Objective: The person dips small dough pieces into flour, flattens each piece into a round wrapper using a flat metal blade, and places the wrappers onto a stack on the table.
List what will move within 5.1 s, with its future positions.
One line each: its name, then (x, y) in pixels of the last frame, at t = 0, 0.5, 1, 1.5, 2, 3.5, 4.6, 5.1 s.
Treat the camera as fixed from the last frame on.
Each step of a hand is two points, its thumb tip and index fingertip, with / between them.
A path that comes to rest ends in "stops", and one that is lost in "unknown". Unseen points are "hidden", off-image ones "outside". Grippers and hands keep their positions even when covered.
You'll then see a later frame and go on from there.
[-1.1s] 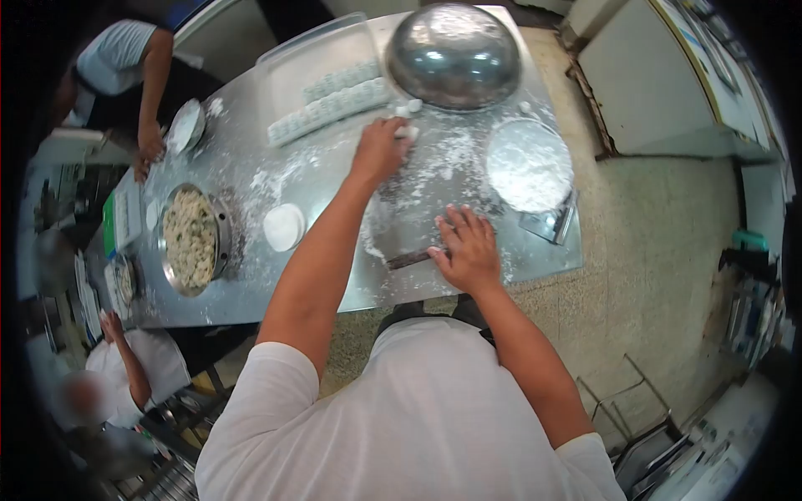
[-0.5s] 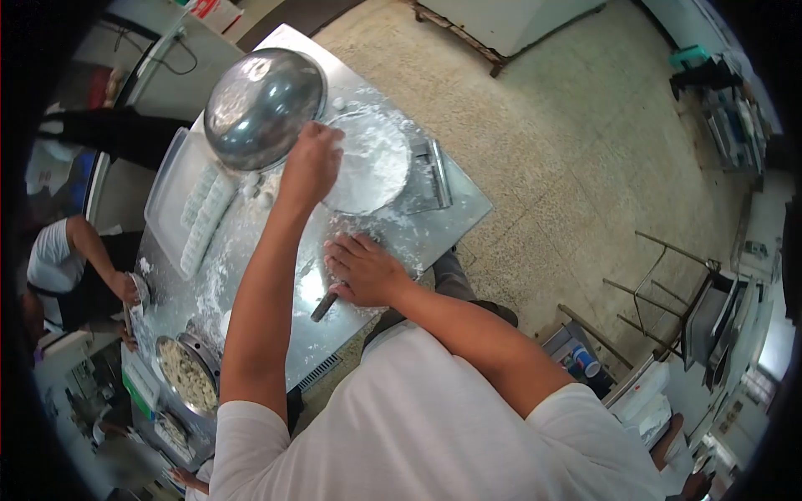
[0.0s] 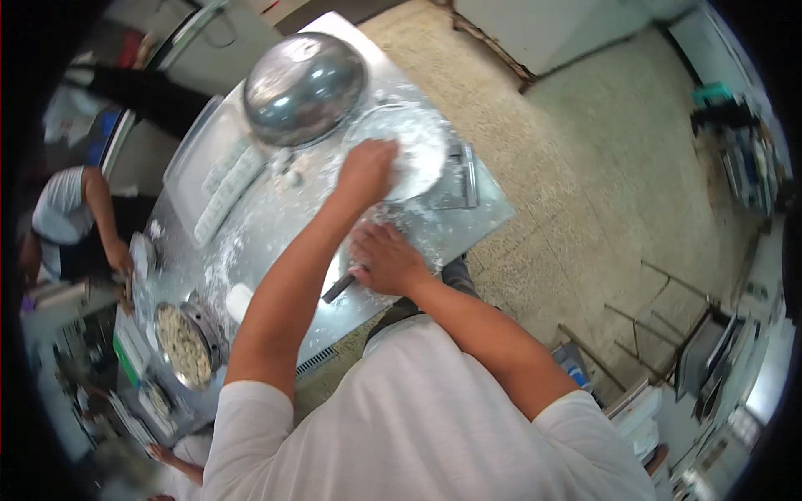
dark wooden rolling pin: (346, 281) (345, 279) (348, 276) (346, 277) (328, 250) (334, 260) (325, 250) (321, 244)
white dough piece: hidden (287, 248) (289, 253) (291, 259) (318, 256) (321, 264) (317, 256) (315, 252)
left hand: (388, 163)/(395, 148) (289, 248)/(284, 236) (298, 216)/(283, 192) (278, 236)/(274, 222) (319, 255)/(313, 250) (318, 264)/(315, 260) (311, 257)/(309, 250) (309, 252)/(304, 243)
right hand: (354, 269)/(351, 242) (353, 267)/(349, 243) (357, 263)/(351, 240) (355, 263)/(349, 240) (321, 232)/(316, 194) (328, 245)/(321, 207) (309, 226)/(305, 189) (305, 222)/(300, 185)

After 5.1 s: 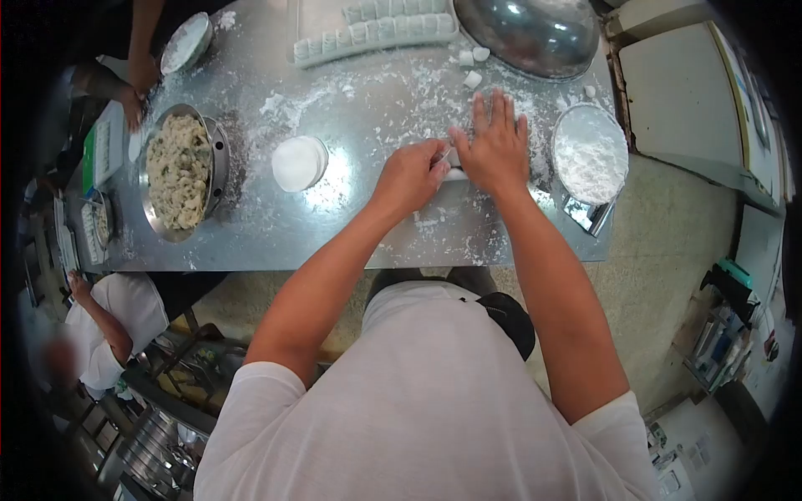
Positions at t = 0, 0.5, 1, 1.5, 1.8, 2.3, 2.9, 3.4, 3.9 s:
dark wooden rolling pin: (456, 164) (453, 163) (449, 167) (447, 175) (454, 231) (453, 232) (446, 226) (447, 227) (455, 228)
white dough piece: (451, 169) (448, 169) (444, 170) (440, 175) (441, 188) (437, 190) (437, 195) (436, 194) (409, 192)
left hand: (445, 164)/(441, 150) (438, 163)/(436, 151) (435, 171)/(433, 154) (434, 170)/(429, 158) (425, 174)/(426, 160) (421, 178)/(423, 166) (418, 184)/(420, 170) (417, 185)/(420, 174) (405, 178)/(408, 173)
right hand: (457, 131)/(480, 96) (455, 138)/(479, 102) (454, 137)/(477, 99) (451, 148)/(470, 112) (465, 217)/(481, 178) (464, 214)/(479, 176) (462, 207)/(476, 171) (463, 218)/(476, 181) (474, 219)/(485, 187)

